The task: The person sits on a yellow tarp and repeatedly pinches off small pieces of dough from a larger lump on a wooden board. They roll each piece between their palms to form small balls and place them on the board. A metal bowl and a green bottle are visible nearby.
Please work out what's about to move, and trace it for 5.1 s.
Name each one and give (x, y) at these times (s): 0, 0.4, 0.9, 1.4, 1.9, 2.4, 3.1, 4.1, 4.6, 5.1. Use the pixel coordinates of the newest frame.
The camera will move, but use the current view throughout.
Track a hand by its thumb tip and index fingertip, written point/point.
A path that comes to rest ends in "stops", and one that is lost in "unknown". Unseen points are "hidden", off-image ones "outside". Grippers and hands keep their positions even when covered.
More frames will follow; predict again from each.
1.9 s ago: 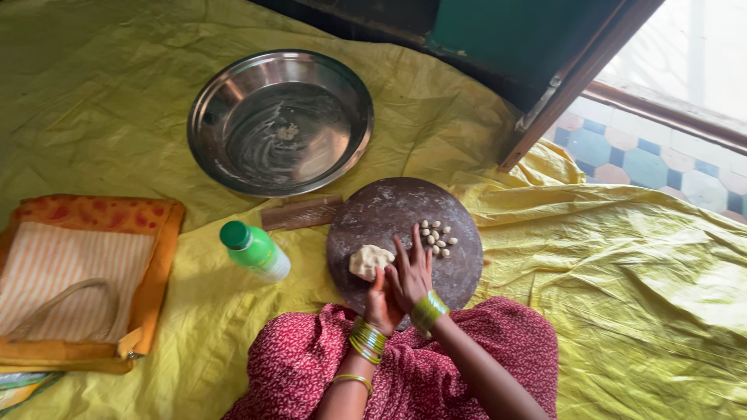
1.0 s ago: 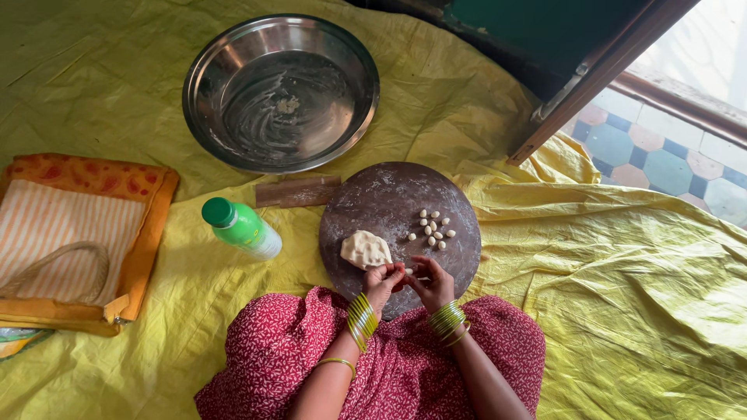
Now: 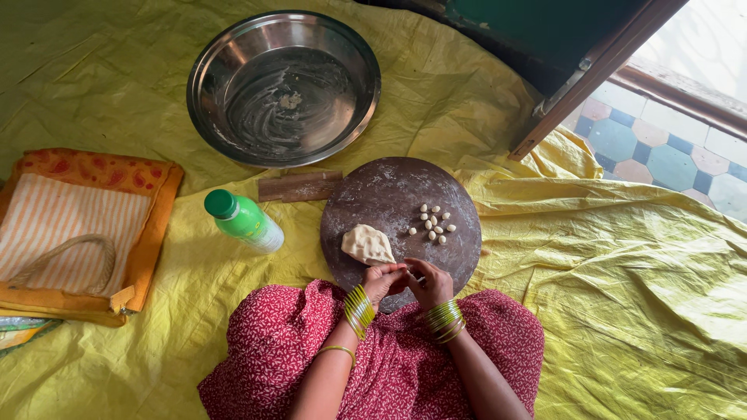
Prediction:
small dough piece: (406, 271) (402, 278) (360, 247) (381, 253) hidden hidden hidden hidden hidden hidden
left hand: (403, 271)/(405, 267) (401, 278)/(402, 275) (355, 247)/(363, 243) (376, 255)/(376, 246) (373, 248)/(405, 248) (378, 247)/(405, 240) (378, 246)/(409, 240) (356, 243)/(387, 234) (360, 251)/(377, 248) (396, 263)/(394, 261)
right hand: (407, 273)/(406, 264) (408, 283)/(408, 284) (384, 283)/(391, 247) (414, 259)/(415, 248) (385, 278)/(400, 245) (389, 236)/(410, 214) (367, 243)/(382, 217) (436, 249)/(441, 252) (434, 256)/(431, 243) (401, 273)/(402, 255)

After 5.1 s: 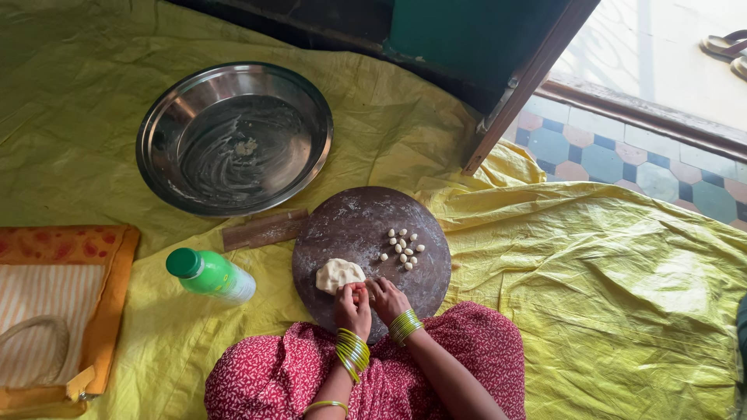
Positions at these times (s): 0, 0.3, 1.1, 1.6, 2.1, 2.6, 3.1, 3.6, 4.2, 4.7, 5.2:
small dough piece: hidden hidden (381, 305) (377, 295) hidden hidden hidden (366, 295) (371, 287) (393, 272) (374, 291)
left hand: (364, 290)/(361, 288) (369, 308)/(359, 280) (371, 292)/(357, 273) (368, 296)/(367, 290) (349, 278)/(361, 270) (353, 279)/(378, 267) (316, 278)/(347, 258) (345, 279)/(367, 272) (352, 278)/(364, 265) (322, 276)/(343, 262) (371, 290)/(376, 290)
right hand: (370, 298)/(369, 280) (370, 293)/(371, 284) (385, 304)/(377, 307) (389, 298)/(389, 300) (362, 310)/(354, 299) (361, 256)/(376, 243) (314, 336)/(335, 291) (394, 256)/(408, 232) (373, 296)/(374, 280) (396, 276)/(395, 266) (378, 295)/(381, 278)

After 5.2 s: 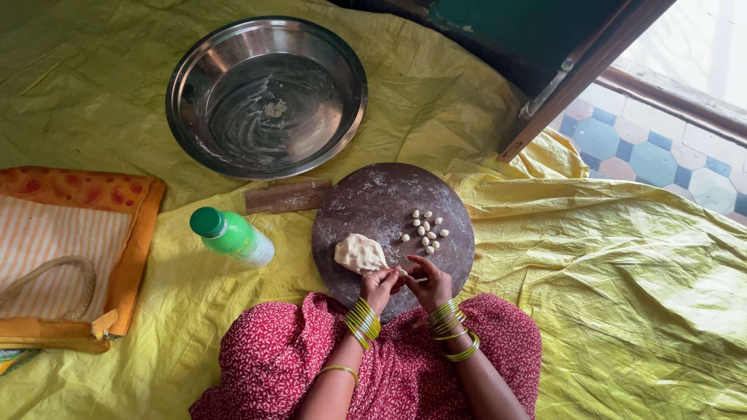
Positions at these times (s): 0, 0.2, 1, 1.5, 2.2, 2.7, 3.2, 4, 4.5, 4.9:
small dough piece: (402, 272) (401, 274) (406, 282) (353, 262) hidden hidden hidden hidden hidden hidden
left hand: (398, 270)/(403, 271) (400, 272)/(400, 272) (404, 276)/(404, 276) (346, 260)/(358, 252) (353, 260)/(359, 253) (396, 272)/(405, 267) (365, 249)/(376, 234) (368, 256)/(400, 242) (343, 258)/(379, 237) (350, 266)/(400, 255)
right hand: (405, 277)/(410, 260) (402, 278)/(403, 270) (410, 278)/(408, 282) (386, 295)/(394, 256) (389, 276)/(397, 276) (406, 263)/(406, 243) (369, 301)/(378, 265) (367, 262)/(386, 233) (345, 321)/(365, 274) (375, 273)/(377, 249)

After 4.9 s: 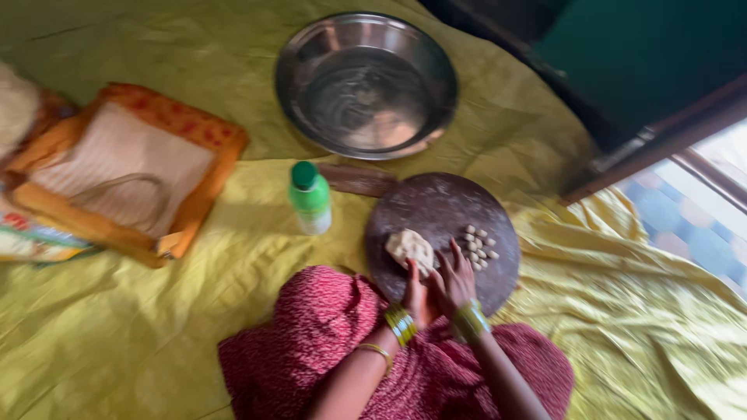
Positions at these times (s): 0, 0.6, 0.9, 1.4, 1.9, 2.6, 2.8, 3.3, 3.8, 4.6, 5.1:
large dough lump: (410, 249) (410, 249) (410, 249) (410, 249) (410, 249) (424, 258) (424, 258) (417, 254) stops
small dough ball: hidden hidden (456, 263) (456, 264) (447, 277) (492, 288) (489, 287) (484, 291) (482, 282) (471, 263) (471, 263)
left hand: (408, 258)/(454, 262) (408, 249)/(429, 248) (450, 267)/(453, 269) (448, 270)/(448, 263) (442, 282)/(444, 279) (436, 253)/(430, 252) (428, 257)/(423, 254) (414, 257)/(394, 241) (449, 277)/(443, 266) (430, 269)/(429, 260) (432, 281)/(438, 266)
right hand: (431, 271)/(437, 249) (476, 269)/(471, 261) (466, 274)/(460, 266) (456, 276)/(456, 263) (451, 285)/(450, 273) (489, 285)/(488, 277) (483, 288)/(485, 281) (481, 288)/(480, 279) (481, 284)/(480, 276) (440, 294)/(448, 268) (437, 290)/(446, 282)

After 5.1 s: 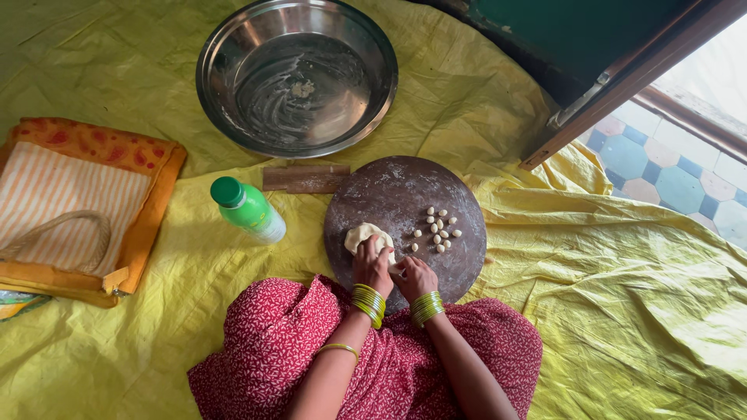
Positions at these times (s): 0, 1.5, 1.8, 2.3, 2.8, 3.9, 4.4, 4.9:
small dough piece: hidden (375, 275) (379, 270) hidden hidden (431, 257) (406, 257) (399, 263)
left hand: (385, 268)/(388, 251) (361, 240)/(380, 233) (359, 234)/(388, 222) (368, 240)/(397, 234) (341, 230)/(379, 214) (376, 243)/(390, 234) (406, 258)/(410, 258) (406, 265)/(406, 262)
right hand: (393, 275)/(401, 265) (367, 313)/(370, 272) (386, 273)/(393, 247) (374, 230)/(403, 211) (329, 306)/(356, 254) (430, 260)/(441, 248) (414, 266)/(413, 252) (411, 272)/(409, 260)

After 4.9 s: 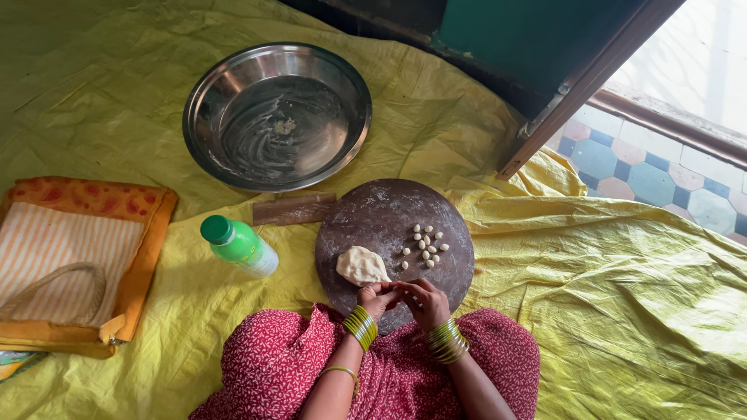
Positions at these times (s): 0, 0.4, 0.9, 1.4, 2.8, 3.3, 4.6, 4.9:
left hand: (398, 288)/(398, 286) (403, 288)/(402, 283) (349, 266)/(359, 264) (372, 273)/(373, 272) (379, 282)/(380, 277) (383, 289)/(383, 277) (358, 276)/(369, 273) (383, 292)/(391, 277)
right hand: (403, 294)/(400, 282) (407, 292)/(408, 294) (378, 314)/(387, 272) (399, 282)/(404, 279) (393, 287)/(393, 279) (395, 283)/(400, 270) (373, 323)/(379, 280) (399, 286)/(395, 277)

